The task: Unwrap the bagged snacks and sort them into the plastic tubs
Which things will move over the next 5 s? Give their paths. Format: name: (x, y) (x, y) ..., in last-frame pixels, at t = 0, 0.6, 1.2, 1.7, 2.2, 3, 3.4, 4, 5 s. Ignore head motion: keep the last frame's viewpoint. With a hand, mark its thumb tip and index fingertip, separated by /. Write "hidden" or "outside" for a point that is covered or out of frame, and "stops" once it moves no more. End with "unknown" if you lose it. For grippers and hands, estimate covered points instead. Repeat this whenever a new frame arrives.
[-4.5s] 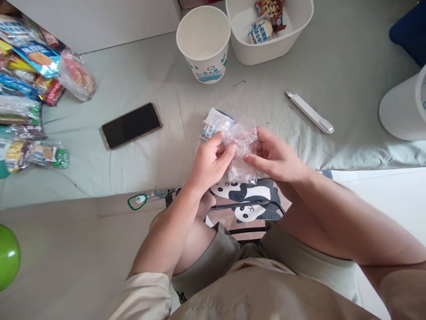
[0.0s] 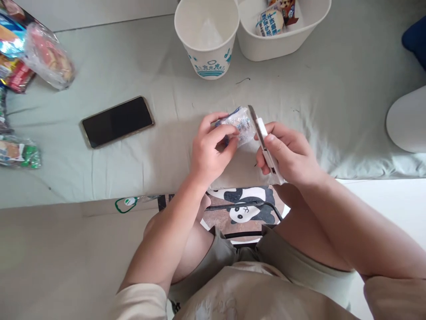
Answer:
white utility knife: (266, 147) (245, 148) (300, 114) (305, 121) stops
pair of blue and white snack packets: (236, 127) (222, 120) (228, 136) (234, 140) (232, 139) (231, 139) (228, 140) (230, 142) (237, 149)
clear plastic wrap sheet: (237, 127) (223, 119) (228, 137) (231, 135) (231, 141) (239, 140) (244, 142) (251, 139) (254, 129)
left hand: (231, 138)/(236, 136) (223, 129)/(217, 124) (225, 133)/(217, 112) (209, 115)/(208, 131) (186, 129)/(178, 150) (226, 148)/(231, 135) (221, 151)/(230, 132) (225, 154)/(227, 134) (225, 136)/(233, 149)
right hand: (261, 133)/(258, 143) (236, 152)/(245, 167) (293, 117)/(294, 109) (261, 145)/(251, 148) (277, 133)/(269, 142) (257, 140)/(254, 143) (266, 132)/(267, 134) (285, 111)/(287, 117) (266, 120)/(266, 137)

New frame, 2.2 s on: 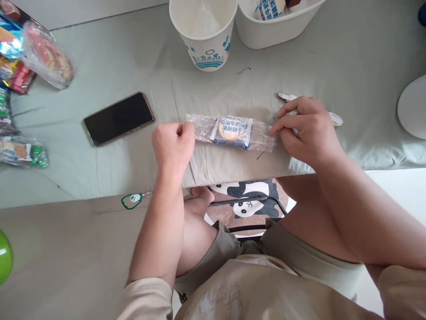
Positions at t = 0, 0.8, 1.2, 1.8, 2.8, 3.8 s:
pair of blue and white snack packets: (232, 132) (232, 131) (230, 132) (231, 134) (236, 140) (232, 132)
clear plastic wrap sheet: (231, 132) (241, 130) (246, 132) (252, 128) (252, 118) (253, 120)
left hand: (185, 123)/(179, 144) (227, 142)/(231, 127) (221, 145)/(230, 124) (226, 147)/(227, 127) (225, 128)/(234, 142) (230, 148)/(231, 118)
right hand: (279, 124)/(271, 133) (258, 131)/(256, 135) (267, 123)/(269, 125) (287, 99)/(289, 105) (268, 110)/(267, 128) (280, 101)/(277, 117)

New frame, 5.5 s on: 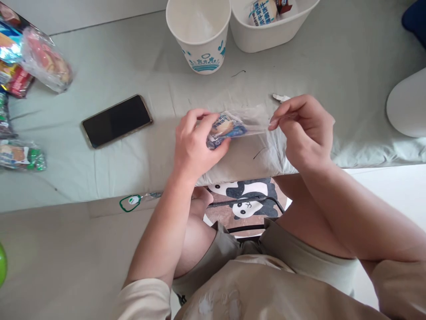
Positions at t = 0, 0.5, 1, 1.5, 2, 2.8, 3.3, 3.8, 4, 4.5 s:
pair of blue and white snack packets: (225, 128) (226, 128) (235, 138) stops
clear plastic wrap sheet: (244, 124) (245, 125) (253, 139) (259, 133) (255, 137) (252, 136) (235, 143) (234, 148) (241, 144) (231, 143)
left hand: (224, 139)/(223, 124) (225, 147)/(219, 158) (270, 195)/(270, 203) (237, 161)/(223, 175) (240, 163)/(214, 183) (245, 166)/(225, 182) (191, 159)/(174, 174) (212, 133)/(195, 139) (228, 137)/(227, 135) (181, 112)/(186, 122)
right hand: (278, 120)/(273, 122) (288, 115)/(278, 113) (305, 111)/(296, 104) (254, 161)/(257, 161) (250, 161)/(255, 159) (248, 158)/(256, 158) (248, 158)/(257, 160) (256, 155)/(255, 152) (261, 150)/(252, 128) (260, 146)/(252, 118)

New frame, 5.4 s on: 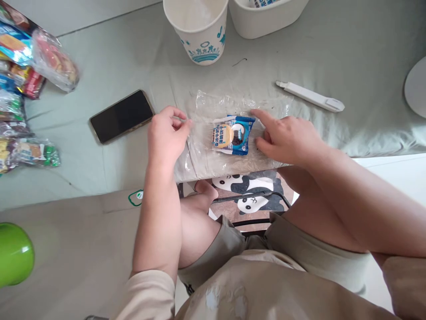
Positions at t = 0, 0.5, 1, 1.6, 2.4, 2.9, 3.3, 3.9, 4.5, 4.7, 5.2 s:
pair of blue and white snack packets: (232, 135) (239, 133) (215, 123) (234, 130) (247, 51) outside stops
clear plastic wrap sheet: (232, 133) (238, 133) (238, 133) (238, 133) (238, 133) (238, 133) (230, 134) (222, 135) (228, 133) (226, 134) (225, 127)
left hand: (187, 125)/(184, 121) (253, 157)/(260, 134) (212, 114)/(208, 102) (216, 138)/(214, 104) (205, 115)/(209, 109) (202, 122)/(191, 99) (199, 106)/(192, 103) (180, 100)/(173, 98) (179, 96)/(169, 99) (170, 92)/(163, 97) (180, 97)/(178, 112)
right hand: (261, 138)/(253, 112) (258, 139)/(251, 113) (258, 140)/(251, 114) (260, 129)/(259, 108) unknown

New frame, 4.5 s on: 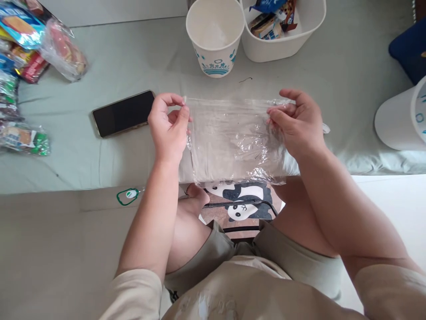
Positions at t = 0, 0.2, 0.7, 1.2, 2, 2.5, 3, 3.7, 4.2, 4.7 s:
clear plastic wrap sheet: (232, 140) (230, 142) (229, 136) (228, 135) (223, 147) (220, 144) (215, 148) (227, 153) stops
left hand: (190, 102)/(179, 104) (182, 98)/(173, 100) (191, 103)/(185, 116) (184, 103)/(180, 108) (185, 121)/(167, 126) (181, 113)/(172, 119) (179, 117)/(167, 127) (204, 142)/(182, 114) (204, 143)/(199, 124) (190, 138)/(197, 140)
right hand: (265, 110)/(277, 94) (263, 114)/(272, 101) (267, 105)/(274, 99) (261, 115)/(266, 100) (258, 126)/(264, 103) (261, 129)/(269, 128) (257, 152)/(257, 161) (265, 152)/(268, 157) (270, 152)/(273, 158) (268, 153)/(272, 160)

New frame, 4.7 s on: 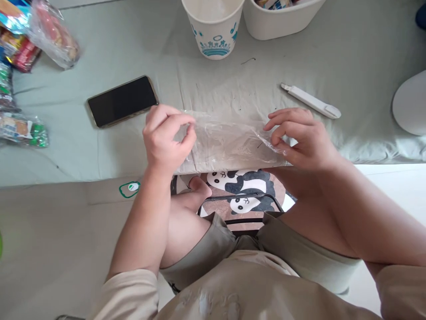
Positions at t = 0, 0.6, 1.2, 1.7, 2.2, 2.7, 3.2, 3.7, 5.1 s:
clear plastic wrap sheet: (230, 140) (231, 144) (227, 145) (219, 144) (217, 145) (225, 146) (231, 152) (225, 110) (242, 126)
left hand: (188, 125)/(194, 127) (194, 155)/(197, 163) (199, 125)/(202, 121) (190, 120)/(187, 115) (184, 121)/(170, 112) (199, 138)/(205, 129) (221, 153)/(224, 135) (228, 103)/(218, 116) (228, 125)/(234, 123)
right hand: (271, 141)/(276, 147) (280, 139)/(274, 148) (260, 134)/(249, 127) (254, 134)/(246, 125) (253, 135)/(247, 127) (254, 135)/(250, 118) (257, 147)/(256, 148) (265, 117)/(270, 85) (250, 134)/(243, 116)

